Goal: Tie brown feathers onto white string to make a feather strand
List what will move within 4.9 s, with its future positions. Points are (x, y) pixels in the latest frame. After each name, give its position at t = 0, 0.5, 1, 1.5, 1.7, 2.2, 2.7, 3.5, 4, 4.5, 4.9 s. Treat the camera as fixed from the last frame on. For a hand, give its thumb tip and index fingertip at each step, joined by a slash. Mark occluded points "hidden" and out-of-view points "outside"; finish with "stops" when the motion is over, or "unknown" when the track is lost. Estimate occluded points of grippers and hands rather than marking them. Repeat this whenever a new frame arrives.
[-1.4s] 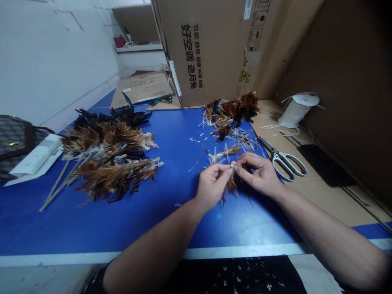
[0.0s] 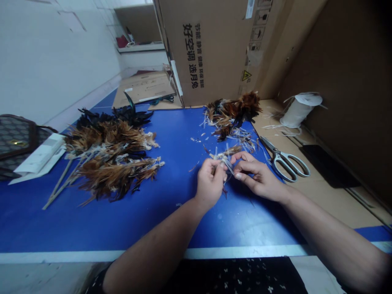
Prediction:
string-bound brown feather bundle: (225, 174) (226, 174) (225, 171) (229, 175) (230, 176) (231, 180) (220, 176) (232, 173) (226, 177) (224, 174) (225, 174)
left hand: (225, 163)/(221, 166) (229, 165)/(224, 168) (228, 167)/(224, 169) (232, 169)/(228, 172) (233, 172)/(229, 173) (235, 174)/(230, 176) (224, 164)/(220, 168) (231, 171)/(229, 172) (232, 172)/(226, 173) (227, 165)/(221, 169) (230, 167)/(227, 170)
right hand: (236, 175)/(237, 180) (236, 166)/(235, 164) (231, 173)/(232, 177) (236, 169)/(232, 166) (239, 169)/(233, 170) (247, 173)/(234, 173) (245, 165)/(241, 163) (233, 169)/(235, 171) (251, 156)/(251, 157) unknown

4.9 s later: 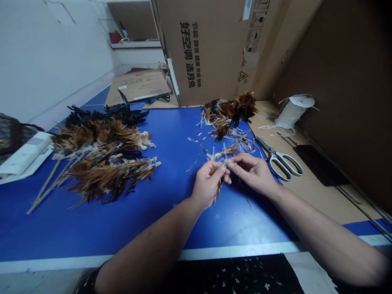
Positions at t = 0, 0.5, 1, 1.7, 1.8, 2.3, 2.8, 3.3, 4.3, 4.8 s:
string-bound brown feather bundle: (223, 173) (223, 171) (224, 171) (225, 172) (225, 172) (223, 171) (215, 165) (227, 182) stops
left hand: (228, 166)/(224, 169) (226, 165)/(223, 172) (229, 166)/(226, 173) (227, 167)/(226, 172) (227, 166)/(226, 171) (223, 164)/(222, 168) (217, 158)/(217, 165) (234, 172)/(234, 178) stops
right hand: (230, 165)/(229, 165) (228, 167)/(231, 171) (228, 168)/(229, 170) (229, 167)/(230, 170) (229, 167)/(231, 170) (229, 167)/(231, 169) (232, 191)/(232, 192) (236, 173)/(229, 165) (249, 155)/(246, 160) (239, 162)/(241, 167)

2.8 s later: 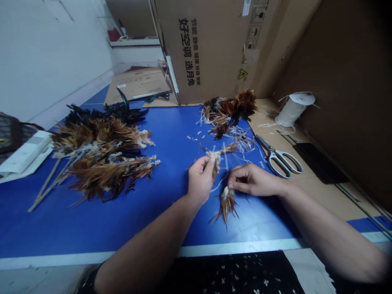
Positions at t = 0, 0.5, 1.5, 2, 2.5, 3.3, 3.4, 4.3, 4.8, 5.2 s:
string-bound brown feather bundle: (214, 163) (226, 180) (223, 182) (226, 181) (223, 179) (211, 160) (211, 161) (217, 162) (220, 163) (227, 169)
left hand: (216, 156)/(216, 163) (233, 170)/(233, 175) (232, 167)/(232, 172) (234, 168)/(234, 175) (230, 166)/(230, 173) (215, 153)/(216, 160) (215, 154)/(217, 160) (220, 159)/(221, 163) (224, 161)/(224, 163) (232, 165)/(222, 154)
right hand: (231, 189)/(231, 189) (235, 171)/(228, 163) (248, 152)/(245, 157) (238, 160)/(240, 165) (234, 170)/(225, 157) (223, 155)/(227, 157) (221, 151)/(226, 154) (228, 160)/(226, 154) (232, 154)/(230, 154) (227, 163)/(224, 169)

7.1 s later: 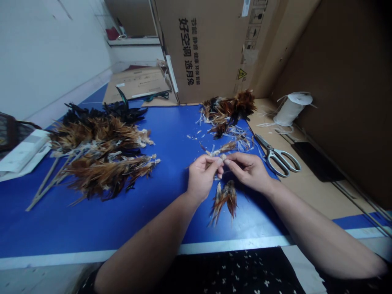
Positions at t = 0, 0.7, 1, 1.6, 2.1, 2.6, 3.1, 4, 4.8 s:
string-bound brown feather bundle: (221, 166) (222, 173) (223, 175) (225, 178) (227, 180) (230, 187) (227, 183) (227, 181) (222, 175)
left hand: (223, 160)/(219, 162) (224, 162)/(224, 164) (222, 163)/(224, 163) (225, 164)/(224, 164) (227, 166)/(225, 167) (236, 174)/(230, 173) (231, 169)/(227, 167) (228, 170)/(222, 169) (225, 167)/(221, 171)
right hand: (227, 164)/(224, 166) (226, 161)/(224, 163) (226, 162)/(225, 164) (226, 164)/(224, 166) (230, 167)/(232, 171) (235, 166)/(235, 169) (239, 156)/(236, 157) (234, 171)/(232, 172) (228, 166)/(227, 166)

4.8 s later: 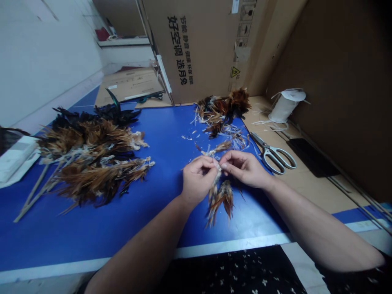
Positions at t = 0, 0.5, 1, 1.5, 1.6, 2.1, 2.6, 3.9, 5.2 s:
left hand: (219, 167)/(215, 171) (220, 165)/(218, 168) (215, 163)/(211, 165) (218, 163)/(209, 165) (220, 165)/(211, 165) (219, 162)/(214, 164) (217, 162)/(207, 164) (222, 165)/(222, 163) (220, 164)/(218, 167)
right hand: (221, 166)/(222, 166) (222, 166)/(216, 162) (225, 162)/(221, 159) (223, 171)/(221, 170) (223, 172)/(223, 173) (227, 164)/(229, 165) (229, 166)/(233, 168) (226, 158)/(227, 159) (222, 156)/(225, 160)

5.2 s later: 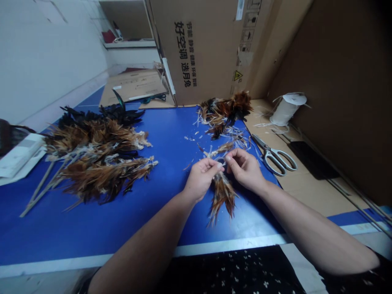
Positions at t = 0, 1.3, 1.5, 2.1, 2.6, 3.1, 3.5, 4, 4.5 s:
white-handled scissors: (271, 155) (271, 154) (265, 160) (239, 182) (242, 183) (247, 183) (245, 180) (267, 162) (278, 164)
string-bound brown feather bundle: (222, 180) (214, 171) (213, 170) (217, 174) (216, 176) (217, 178) (217, 178) (199, 163) hidden
left hand: (223, 164)/(221, 167) (215, 156)/(213, 163) (213, 154)/(211, 160) (217, 158)/(215, 160) (217, 159)/(214, 164) (220, 160)/(217, 163) (221, 161)/(219, 168) (199, 144)/(194, 142) (151, 153)/(151, 151)
right hand: (225, 157)/(228, 160) (271, 160)/(280, 162) unknown

